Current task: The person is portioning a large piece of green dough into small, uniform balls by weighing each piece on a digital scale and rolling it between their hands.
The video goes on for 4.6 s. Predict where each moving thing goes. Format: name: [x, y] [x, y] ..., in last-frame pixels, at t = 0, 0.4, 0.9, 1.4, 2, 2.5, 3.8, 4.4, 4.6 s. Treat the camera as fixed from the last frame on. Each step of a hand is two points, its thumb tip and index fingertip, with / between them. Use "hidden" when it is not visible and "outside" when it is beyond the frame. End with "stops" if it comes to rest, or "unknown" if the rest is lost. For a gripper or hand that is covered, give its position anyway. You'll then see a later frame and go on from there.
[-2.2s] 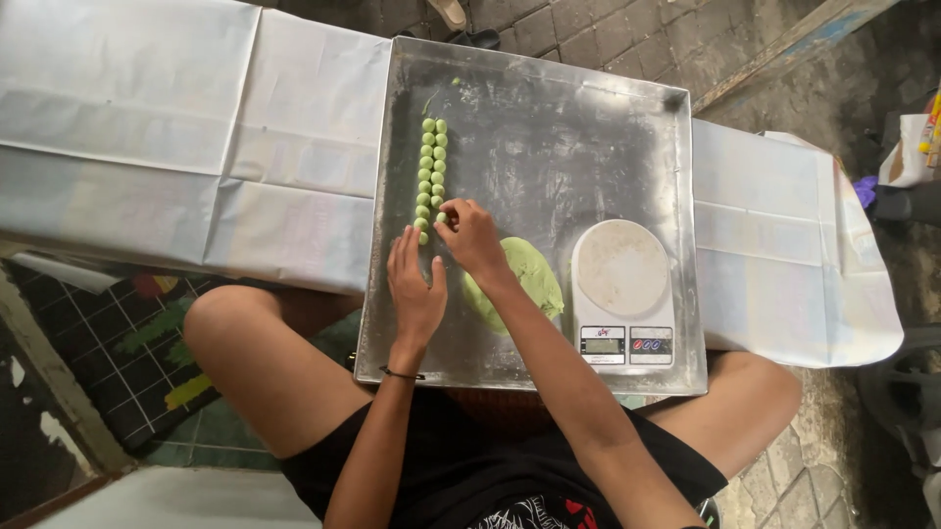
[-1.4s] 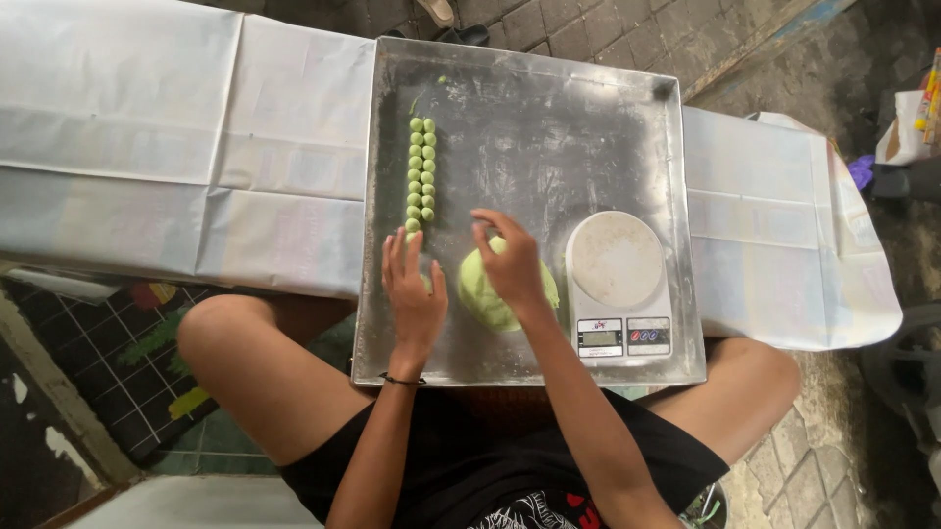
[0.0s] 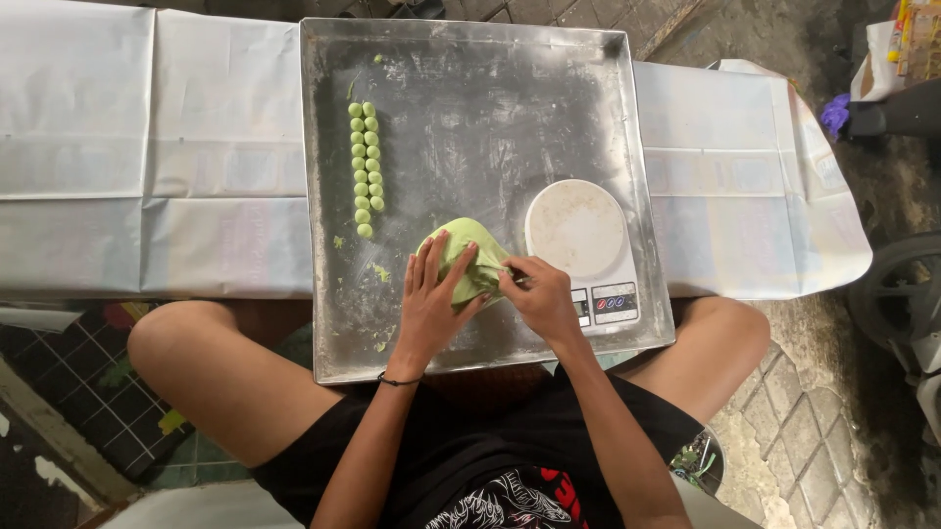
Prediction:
small piece of green dough: hidden hidden hidden [558, 268] [590, 229] [569, 212] [568, 207] [556, 219] [580, 226]
right hand: [498, 273]/[501, 264] [517, 277]/[521, 261] [496, 273]/[501, 264] [567, 268]/[559, 264] [600, 224]/[604, 228] [519, 261]/[523, 247] [564, 213]/[573, 203] [549, 221]/[563, 210] [562, 225]/[571, 225]

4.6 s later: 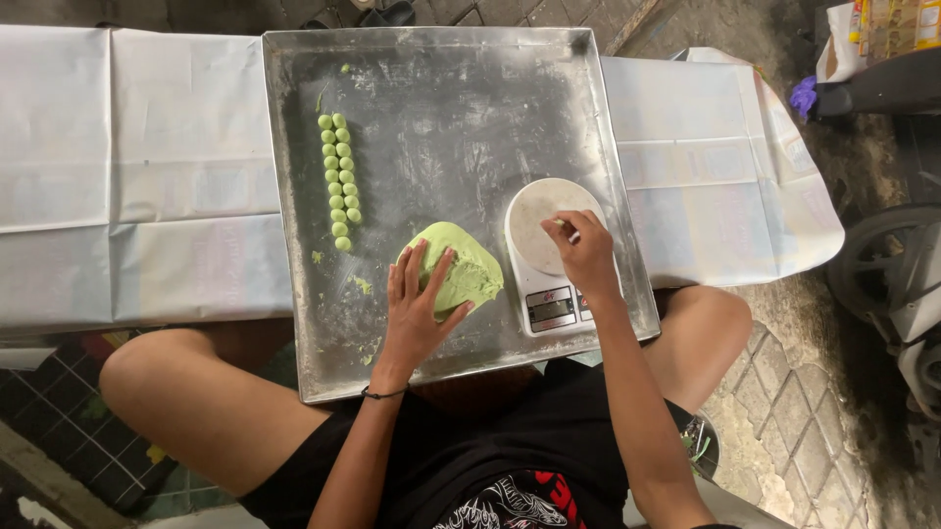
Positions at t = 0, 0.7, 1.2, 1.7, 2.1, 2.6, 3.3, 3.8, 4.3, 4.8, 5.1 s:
small piece of green dough: [559, 222] [554, 236] [563, 237] [563, 237] [563, 237] [563, 237] [563, 237] [563, 237] [563, 237] [564, 236] [550, 247]
right hand: [542, 222]/[550, 221] [547, 238]/[551, 251] [514, 261]/[506, 274] [490, 287]/[482, 295] [490, 286]/[485, 297] [491, 293]/[477, 293] [480, 283]/[489, 306] [484, 287]/[488, 271] [507, 288]/[504, 291] [560, 238]/[553, 229] [547, 237]/[543, 232]

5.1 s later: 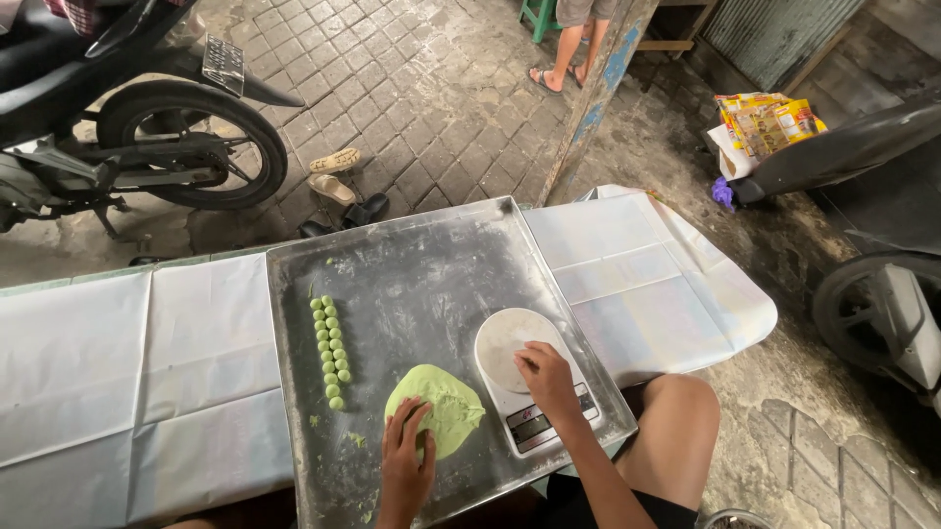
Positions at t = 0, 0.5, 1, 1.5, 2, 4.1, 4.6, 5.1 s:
small piece of green dough: [516, 368] [498, 389] [480, 412] [463, 441] [465, 440] hidden hidden [467, 443]
left hand: [429, 434]/[431, 406] [428, 435]/[430, 406] [449, 447]/[444, 421] [461, 451]/[462, 441] [463, 450]/[463, 432] unknown
right hand: [517, 360]/[514, 356] [524, 367]/[528, 356] [479, 417]/[483, 403] [462, 443]/[459, 435] [469, 435]/[465, 433] unknown

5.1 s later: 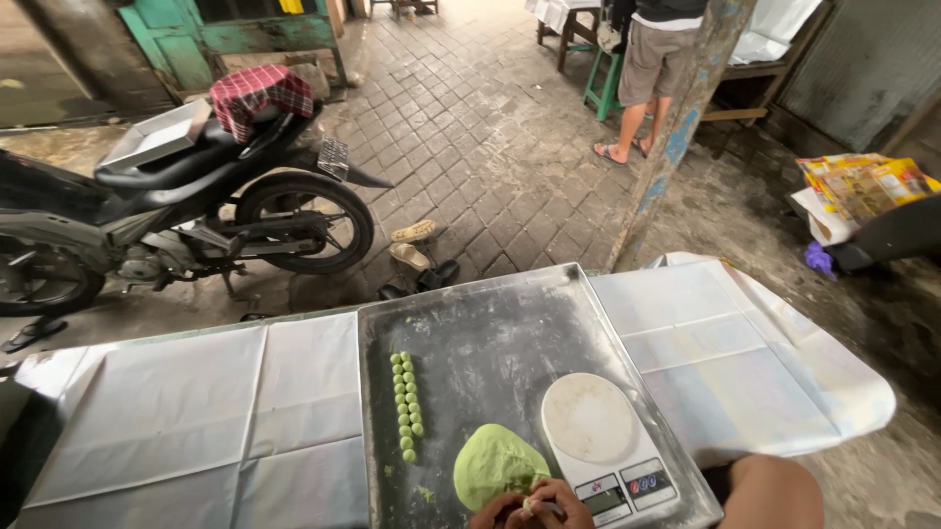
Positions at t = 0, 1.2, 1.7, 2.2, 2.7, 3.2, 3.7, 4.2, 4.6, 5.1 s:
right hand: [528, 498]/[532, 502] [531, 495]/[532, 495] [532, 503]/[536, 506] [530, 500]/[535, 507] [526, 517]/[531, 517] [528, 517]/[532, 495] [531, 503]/[536, 497] [531, 500]/[529, 501] [531, 505]/[537, 502] [536, 499]/[535, 498]

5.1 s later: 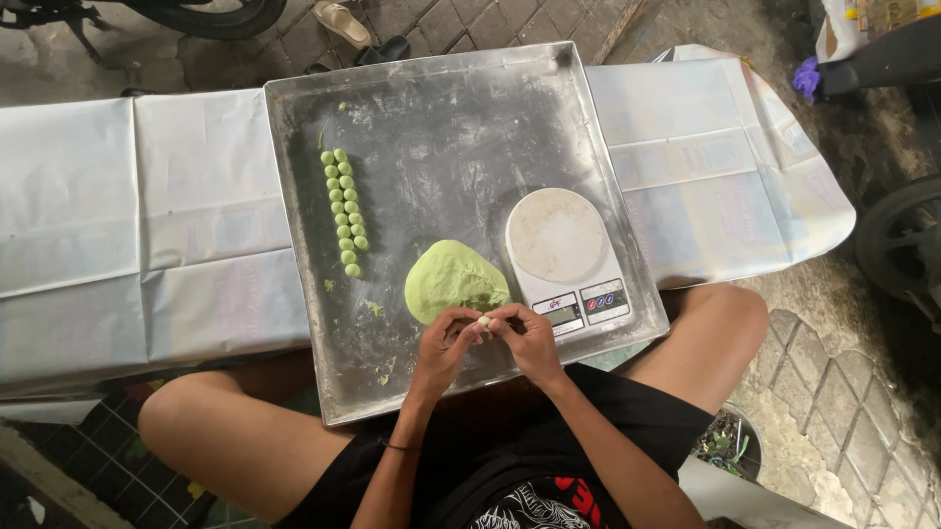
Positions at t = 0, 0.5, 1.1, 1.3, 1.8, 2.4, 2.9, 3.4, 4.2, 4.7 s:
left hand: [481, 323]/[481, 313] [476, 321]/[477, 310] [479, 325]/[481, 318] [480, 325]/[476, 313] [480, 325]/[479, 316] [486, 326]/[484, 315] [476, 324]/[479, 320] [479, 328]/[481, 320] [481, 326]/[482, 319] [445, 320]/[476, 315]
right hand: [489, 317]/[488, 316] [486, 316]/[486, 313] [486, 322]/[489, 324] [488, 322]/[493, 323] [483, 323]/[486, 321] [489, 312]/[489, 314] [482, 329]/[488, 329] [484, 324]/[482, 315] [488, 322]/[484, 318] [466, 356]/[471, 350]

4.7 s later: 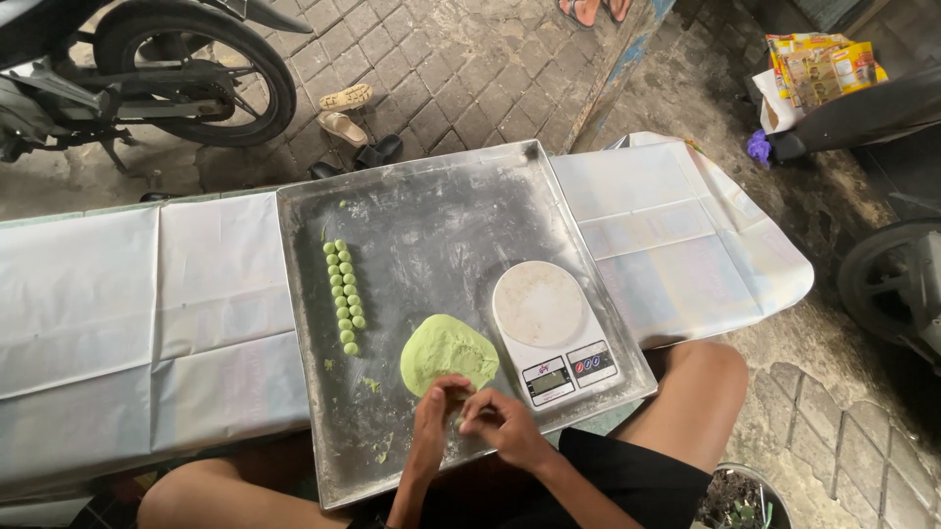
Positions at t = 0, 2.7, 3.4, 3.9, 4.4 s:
left hand: [437, 390]/[467, 384] [425, 371]/[494, 333] [449, 384]/[506, 354] [457, 389]/[510, 357] [476, 433]/[497, 364]
right hand: [459, 425]/[464, 419] [466, 496]/[439, 404] [486, 463]/[448, 376] [484, 514]/[456, 405] outside/[453, 413]

